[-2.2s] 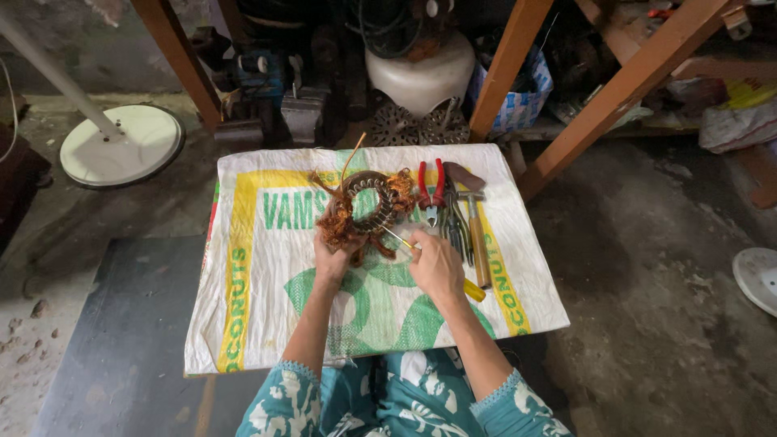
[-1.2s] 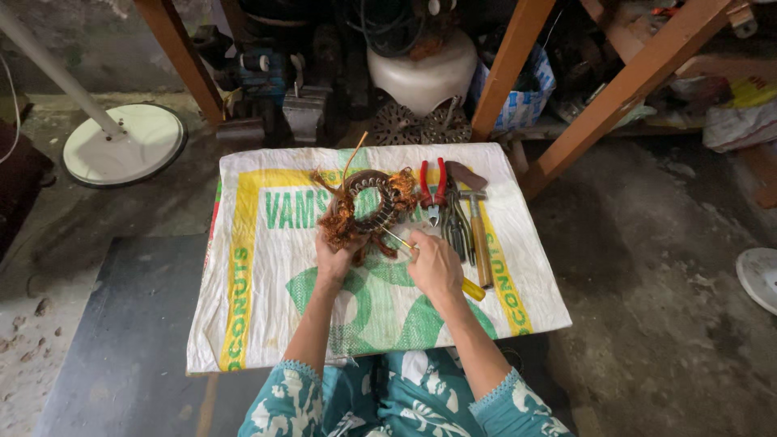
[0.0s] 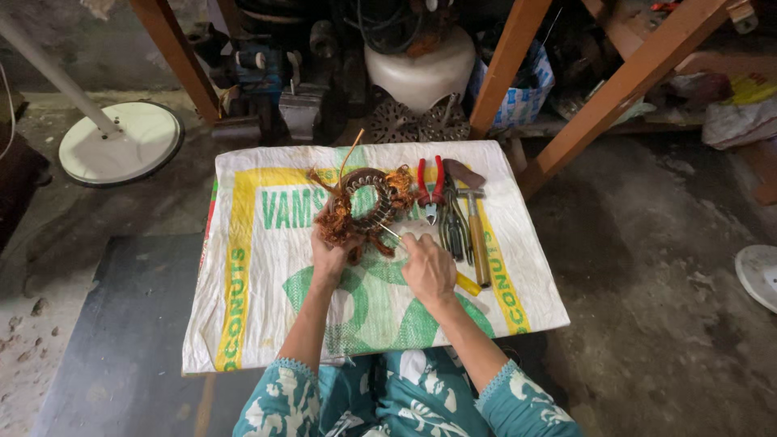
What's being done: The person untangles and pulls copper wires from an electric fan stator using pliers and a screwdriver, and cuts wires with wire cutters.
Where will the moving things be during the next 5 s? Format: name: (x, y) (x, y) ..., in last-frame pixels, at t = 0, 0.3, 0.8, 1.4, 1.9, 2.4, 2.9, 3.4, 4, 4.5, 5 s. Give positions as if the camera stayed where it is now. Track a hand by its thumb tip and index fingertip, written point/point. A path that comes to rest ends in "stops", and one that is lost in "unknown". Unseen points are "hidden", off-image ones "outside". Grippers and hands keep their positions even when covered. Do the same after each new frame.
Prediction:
fan stator with tangled copper windings: (363, 202) (363, 202) (363, 203) (368, 200) (383, 200) (373, 205) (376, 204) (373, 205) (361, 208) stops
left hand: (362, 241)/(338, 204) (362, 241)/(338, 204) (363, 237)/(348, 213) (351, 179)/(339, 185) (386, 193)/(370, 173) (361, 183)/(357, 176) (377, 183)/(365, 180) (387, 188)/(368, 162) (368, 205)/(363, 175) (370, 199)/(364, 170) (370, 197)/(359, 179)
right hand: (415, 255)/(409, 243) (405, 246)/(405, 243) (405, 249)/(403, 247) (410, 248)/(409, 245) (413, 253)/(412, 246) (419, 253)/(418, 246) (419, 255)/(417, 247) (415, 251)/(411, 242) (411, 248)/(406, 241) (408, 245)/(404, 246) (425, 222)/(433, 217)

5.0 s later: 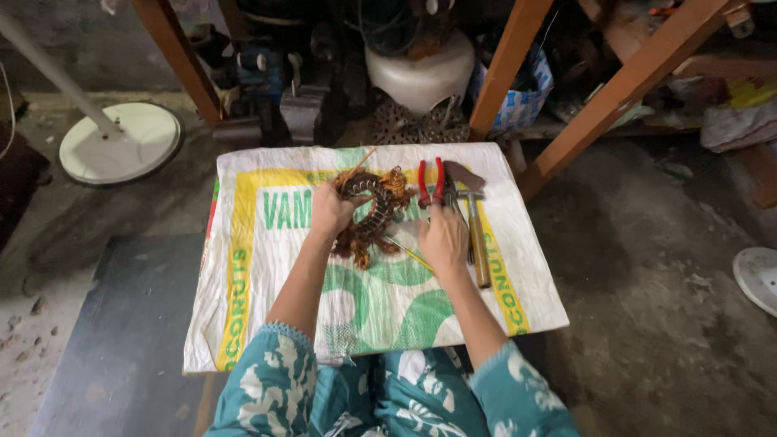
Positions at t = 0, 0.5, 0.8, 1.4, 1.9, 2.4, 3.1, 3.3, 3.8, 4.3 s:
red-handled wire cutters: (431, 193) (426, 206) (410, 248) (404, 270) (416, 233) stops
right hand: (424, 224)/(432, 219) (415, 223)/(429, 210) (395, 257)/(402, 244) (428, 276)/(401, 248) (440, 250)/(436, 242) (433, 257)/(433, 246) stops

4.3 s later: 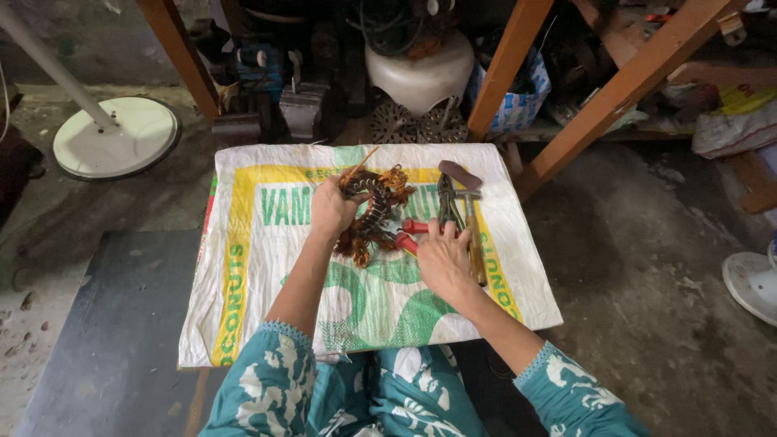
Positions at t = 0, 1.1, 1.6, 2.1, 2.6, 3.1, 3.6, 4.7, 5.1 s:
red-handled wire cutters: (415, 235) (417, 246) (417, 246) (417, 245) (416, 240) (414, 238) (414, 238) (416, 252) (413, 244)
left hand: (371, 196)/(354, 170) (371, 195)/(356, 174) (368, 201)/(360, 171) (370, 196)/(355, 172) (369, 197)/(340, 181) (370, 196)/(350, 173) (369, 198)/(348, 174) (372, 202)/(365, 172) (370, 201)/(361, 170)
right hand: (430, 256)/(430, 249) (427, 257)/(429, 248) (425, 260)/(420, 260) (432, 264)/(429, 253) (428, 272)/(427, 251) (427, 264)/(421, 241) (427, 262)/(425, 247) (426, 272)/(419, 271) (423, 259)/(420, 247)

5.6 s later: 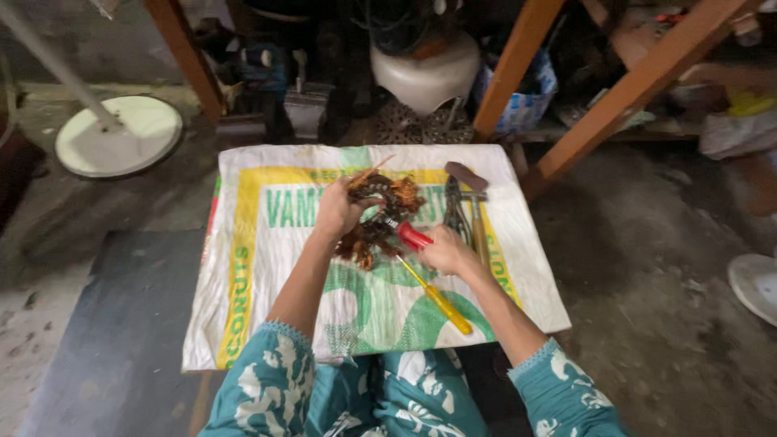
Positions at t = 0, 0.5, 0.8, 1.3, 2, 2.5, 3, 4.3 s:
red-handled wire cutters: (416, 239) (414, 246) (414, 247) (421, 247) (457, 247) (448, 233) (447, 238) (441, 249)
left hand: (383, 200)/(371, 171) (383, 202)/(364, 173) (383, 199)/(366, 171) (383, 201)/(366, 172) (377, 200)/(354, 178) (376, 199)/(361, 173) (376, 199)/(357, 174) (375, 199)/(363, 171)
right hand: (425, 254)/(417, 247) (417, 259)/(406, 245) (417, 260)/(417, 260) (436, 273)/(426, 266) (463, 269)/(457, 263) (457, 248)/(460, 249) (447, 260)/(456, 252) (426, 286)/(424, 280)

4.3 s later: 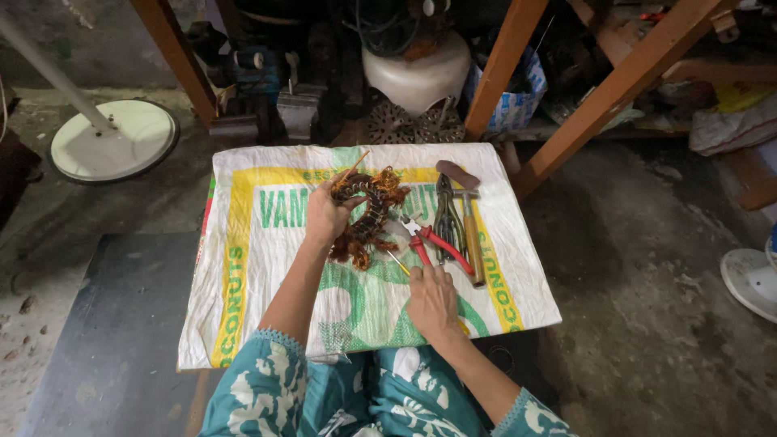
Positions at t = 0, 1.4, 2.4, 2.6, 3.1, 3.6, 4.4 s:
yellow-handled screwdriver: (426, 291) (424, 274) (423, 279) (426, 272) (431, 263) stops
left hand: (366, 198)/(353, 170) (362, 199)/(355, 183) stops
right hand: (418, 284)/(416, 278) (413, 271)/(411, 248) (413, 272)/(405, 254) (417, 267)/(407, 249) (418, 257)/(406, 249) stops

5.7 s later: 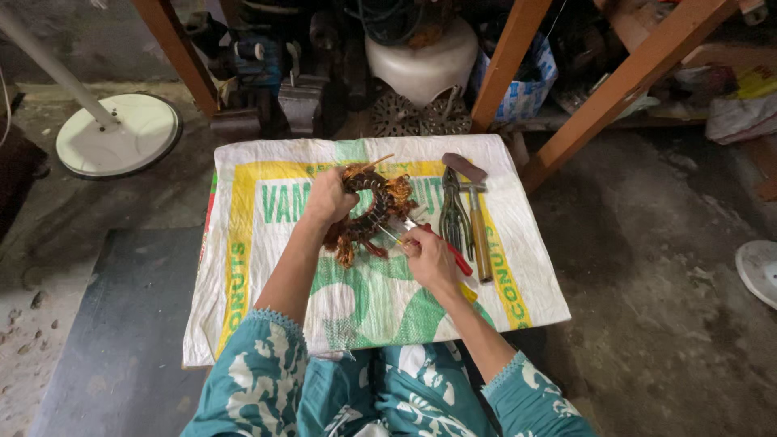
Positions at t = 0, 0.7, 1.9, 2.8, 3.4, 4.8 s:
yellow-handled screwdriver: (427, 263) (434, 256) (430, 254) (429, 260) (409, 285) (402, 290)
red-handled wire cutters: (435, 244) (435, 244) (435, 244) (435, 244) (435, 244) (415, 240)
left hand: (354, 196)/(347, 178) (353, 195)/(345, 180) (354, 192)/(341, 178) (356, 193)/(345, 173) (350, 190)/(343, 173) (372, 193)/(365, 172)
right hand: (410, 246)/(406, 239) (414, 246)/(410, 238) (416, 247)/(407, 230) (409, 244)/(401, 237) (405, 263)/(407, 247) (422, 261)/(419, 249)

